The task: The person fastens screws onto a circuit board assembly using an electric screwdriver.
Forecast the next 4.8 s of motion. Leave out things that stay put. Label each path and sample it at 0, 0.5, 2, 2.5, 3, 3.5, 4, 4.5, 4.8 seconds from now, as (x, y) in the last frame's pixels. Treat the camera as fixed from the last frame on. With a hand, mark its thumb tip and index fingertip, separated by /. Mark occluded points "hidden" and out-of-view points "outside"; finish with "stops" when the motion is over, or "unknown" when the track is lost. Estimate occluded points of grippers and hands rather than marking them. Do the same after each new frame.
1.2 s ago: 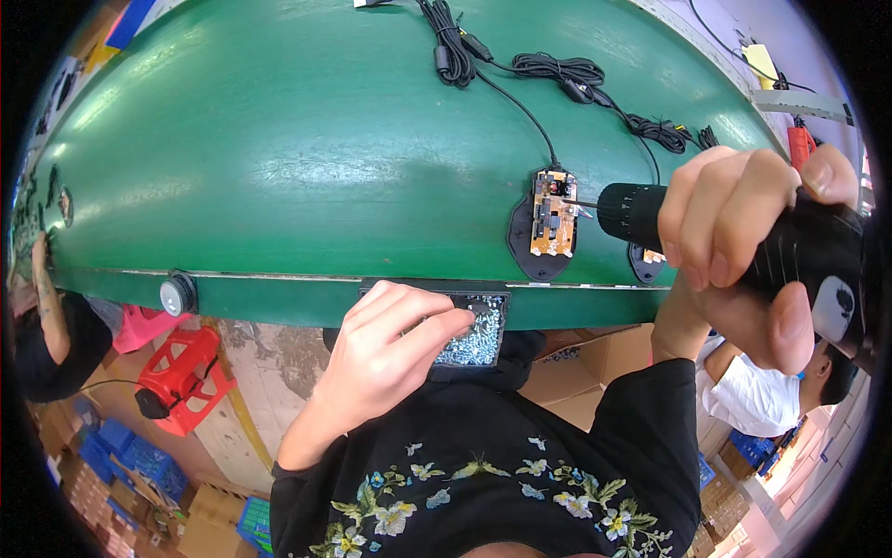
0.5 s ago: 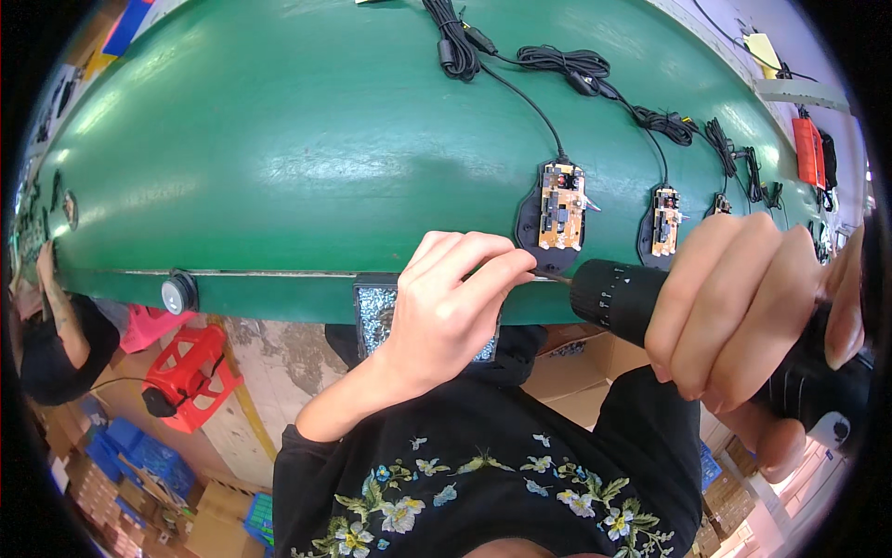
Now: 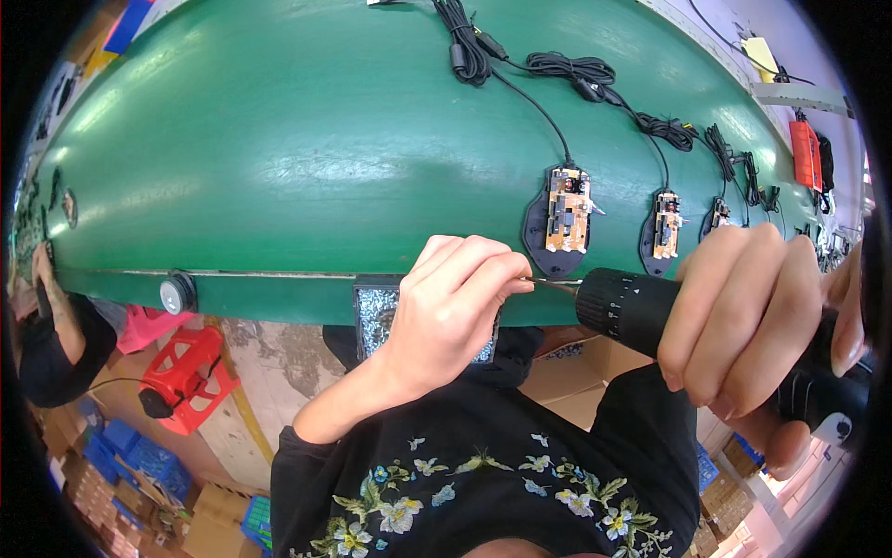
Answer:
black electric screwdriver: (725, 339) (712, 353) (761, 236) (739, 343) (763, 323) (668, 240) (659, 233) (674, 245) (650, 189)
wired mouse base with circuit board: (70, 208) (70, 208) (70, 208) (70, 208) (70, 208) (70, 208) (98, 184) (322, 164) (421, 201)
small silver screw: hidden hidden hidden hidden hidden (453, 232) (441, 214) (455, 214) hidden
left hand: (517, 284)/(522, 267) (508, 296)/(524, 276) (527, 259)/(569, 219) (503, 265)/(524, 249) (477, 264)/(504, 242) (255, 169)/(250, 159) (113, 183)/(102, 181) (362, 233)/(362, 183) (442, 297)/(458, 243)
right hand: (748, 477)/(847, 357) (712, 475)/(813, 341) (797, 270)/(796, 163) (776, 490)/(745, 435) (705, 504)/(816, 242) (729, 335)/(728, 180) (725, 350)/(736, 171) (761, 356)/(787, 178) (709, 297)/(727, 110)

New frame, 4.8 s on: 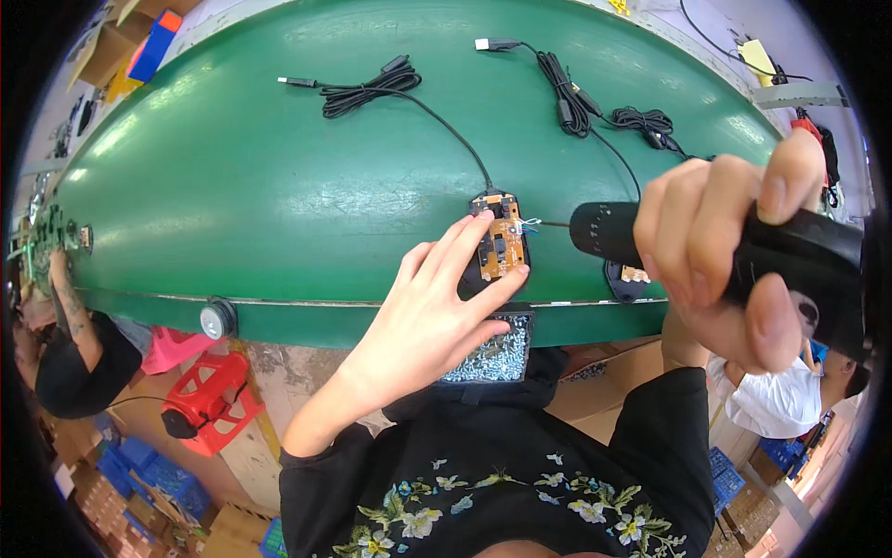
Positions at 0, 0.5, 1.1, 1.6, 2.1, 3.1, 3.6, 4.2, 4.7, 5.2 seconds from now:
black electric screwdriver: (725, 251) (673, 198) (701, 243) (711, 274) (709, 347) (685, 374) (673, 356) (686, 216) (697, 209) (720, 349)
wired mouse base with circuit board: (498, 243) (542, 242) stops
left hand: (500, 330)/(517, 279) (481, 360)/(488, 345) (485, 367)/(483, 351) (477, 360)/(473, 341) (493, 359)/(494, 345) (510, 349)/(523, 333) (520, 344)/(522, 326) (450, 351)/(452, 327) (461, 361)/(464, 346) (521, 335)/(520, 312)
right hand: (764, 332)/(779, 186) (663, 176)/(655, 84) (768, 359)/(796, 195) (738, 355)/(729, 338) (759, 455)/(760, 415) (713, 501)/(748, 432) (693, 486)/(741, 397) (736, 238)/(718, 143) (697, 244)/(700, 152) (775, 457)/(814, 389)

